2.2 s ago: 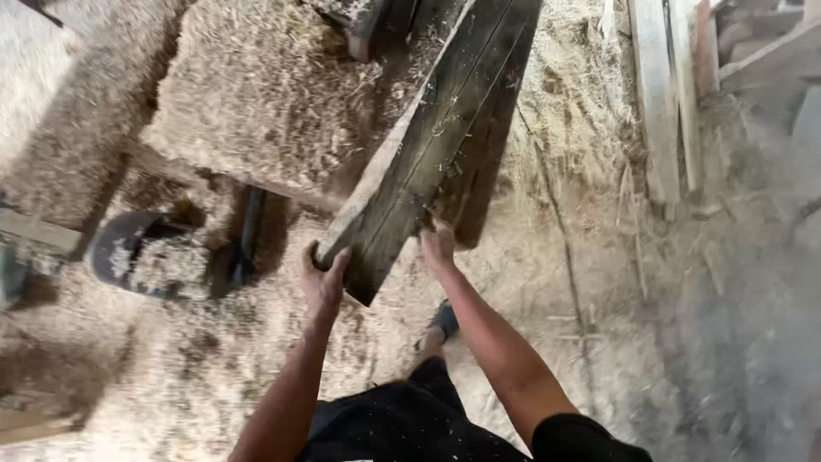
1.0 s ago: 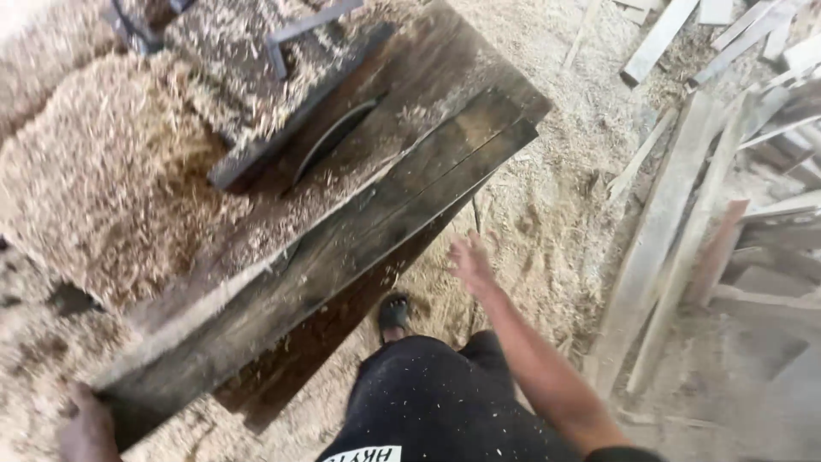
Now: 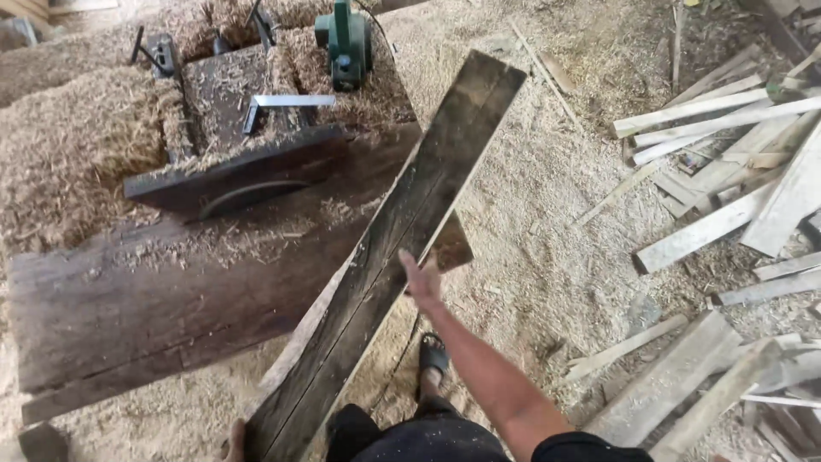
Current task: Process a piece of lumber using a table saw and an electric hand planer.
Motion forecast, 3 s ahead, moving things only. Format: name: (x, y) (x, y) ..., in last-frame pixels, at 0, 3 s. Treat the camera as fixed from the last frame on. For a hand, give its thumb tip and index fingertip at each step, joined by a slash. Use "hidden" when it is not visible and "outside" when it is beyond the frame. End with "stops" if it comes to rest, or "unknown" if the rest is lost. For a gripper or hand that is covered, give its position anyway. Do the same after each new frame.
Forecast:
thick wooden plank: (385, 263) (484, 296)
right hand: (400, 252)/(438, 251) (688, 299)/(669, 307)

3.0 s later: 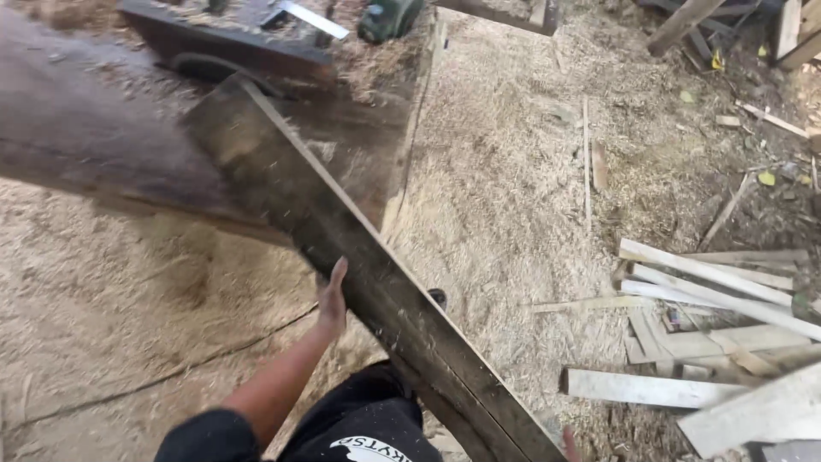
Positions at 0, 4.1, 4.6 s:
thick wooden plank: (378, 289) (349, 99) (370, 95)
left hand: (339, 264)/(340, 257) (264, 58)/(229, 99) (365, 89)/(329, 114)

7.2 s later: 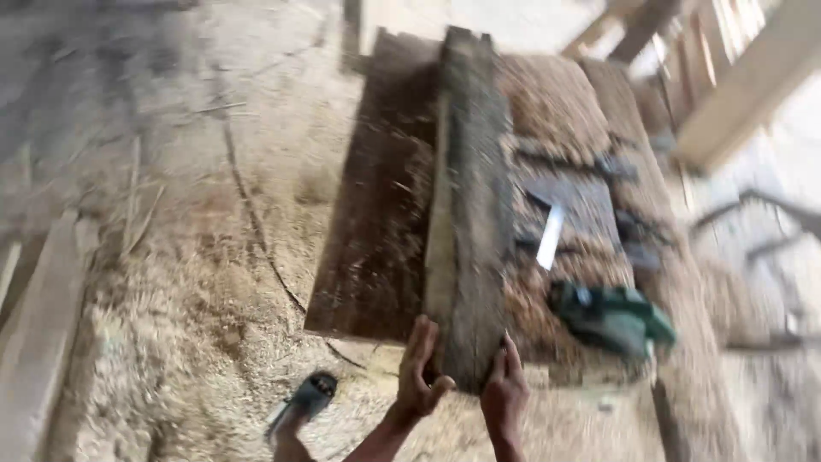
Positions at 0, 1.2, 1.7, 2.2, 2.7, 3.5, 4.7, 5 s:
thick wooden plank: (468, 205) (472, 159) (469, 184) (470, 181) (468, 163) (456, 117) (459, 170) (459, 170)
thin wooden offcut slab: hidden hidden hidden hidden hidden hidden (470, 315) (450, 437)
left hand: (445, 380)/(423, 324) (446, 221)/(443, 205) (449, 199)/(445, 184) (454, 185)/(450, 170) (457, 172)/(453, 156) (459, 156)/(454, 142) outside outside
right hand: (502, 351)/(505, 335) (499, 224)/(503, 217) (503, 201)/(504, 194) (510, 191)/(513, 182) (506, 173)/(511, 165) (510, 169)/(511, 166) outside outside

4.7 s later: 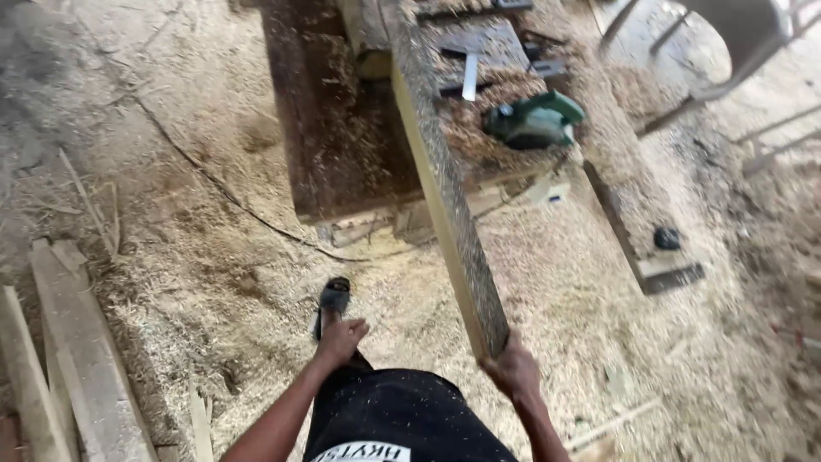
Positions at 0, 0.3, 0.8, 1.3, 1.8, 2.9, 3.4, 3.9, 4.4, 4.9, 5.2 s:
thick wooden plank: (366, 32) (366, 32) (366, 32) (366, 32) (366, 32) (366, 32) outside outside outside outside outside
thin wooden offcut slab: (439, 186) (460, 285) (459, 357) outside (607, 435) stops
left hand: (372, 324)/(367, 319) (417, 299)/(421, 305) (567, 408)/(563, 411) (563, 397)/(545, 378) (278, 429)/(264, 425) unknown
right hand: (481, 358)/(509, 336) outside outside outside outside (289, 202)/(283, 215) (376, 84)/(385, 86) (280, 64)/(306, 72) (263, 119)/(279, 125) (261, 301)/(269, 304) (331, 339)/(344, 336)

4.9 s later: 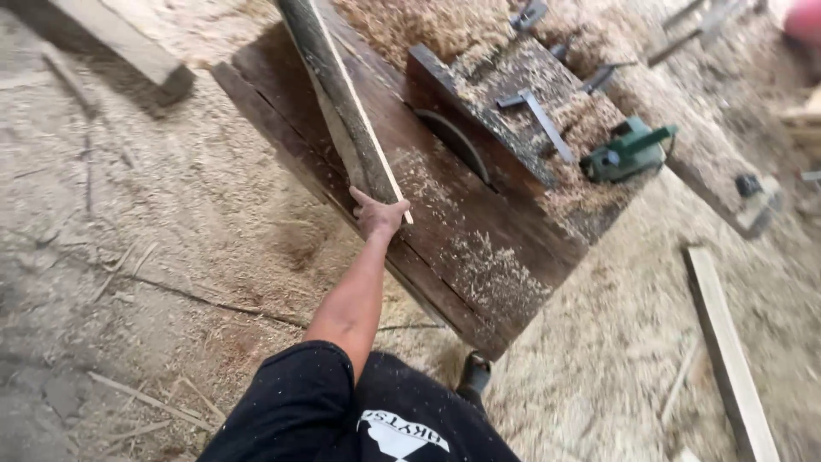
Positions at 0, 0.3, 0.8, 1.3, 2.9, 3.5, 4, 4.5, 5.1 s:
thick wooden plank: (344, 103) (363, 147) (429, 236) (450, 250) stops
green electric hand planer: (626, 151) (626, 151) (626, 151) (626, 151) (626, 151) (593, 149) (660, 273) (725, 433) (653, 426)
black power cord: (224, 305) (224, 305) (224, 305) (224, 305) (224, 305) (224, 305) (224, 305) (663, 456) outside
left hand: (408, 205)/(347, 190) (429, 251)/(410, 241) (520, 346)/(515, 331) (581, 403)/(559, 391) unknown
right hand: (498, 443)/(504, 439) (560, 429)/(564, 419) (660, 361)/(652, 360) (636, 398)/(629, 394) (639, 167)/(650, 151) (602, 140)/(600, 122) (661, 245)/(656, 249) (765, 395)/(731, 406) (682, 430)/(669, 436)

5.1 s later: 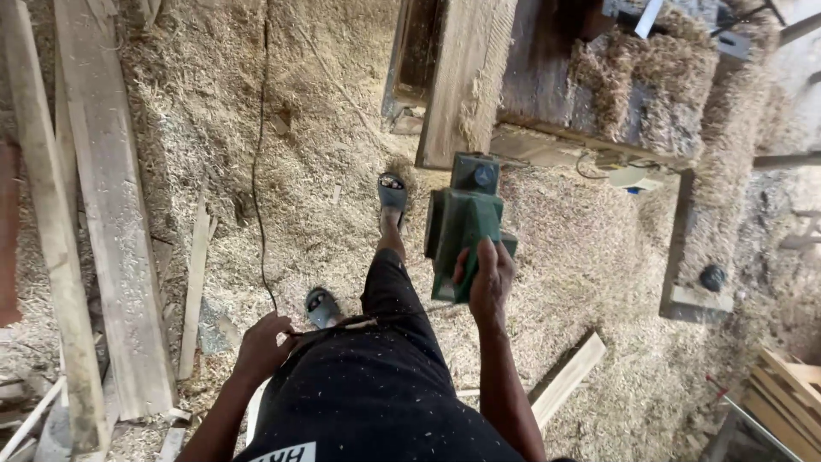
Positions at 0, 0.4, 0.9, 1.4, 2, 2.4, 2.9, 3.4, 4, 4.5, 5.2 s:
green electric hand planer: (467, 231) (491, 60) (487, 81) (482, 131) (503, 13) (466, 201) outside (476, 119) (494, 22) outside (443, 192)
black power cord: (298, 334) (312, 194) (299, 215) (324, 192) (337, 184) (324, 216) (340, 124) (310, 224) (340, 165) (375, 67) (291, 188)
left hand: (296, 333)/(290, 327) (311, 205)/(306, 203) (312, 199)/(305, 199) (334, 159)/(327, 160) (349, 161)/(350, 157) (337, 180)/(338, 174) (356, 87)/(356, 86) (322, 199)/(326, 188) (358, 124)/(359, 115) (416, 36)/outside (295, 186)/(302, 164)
right hand: (488, 236)/(470, 246) (523, 51)/(499, 84) (526, 67)/(505, 87) (518, 136)/(487, 157) outside/(514, 15) (495, 212)/(472, 225) outside (509, 118)/(489, 135) (528, 13)/(503, 39) outside (454, 198)/(440, 212)

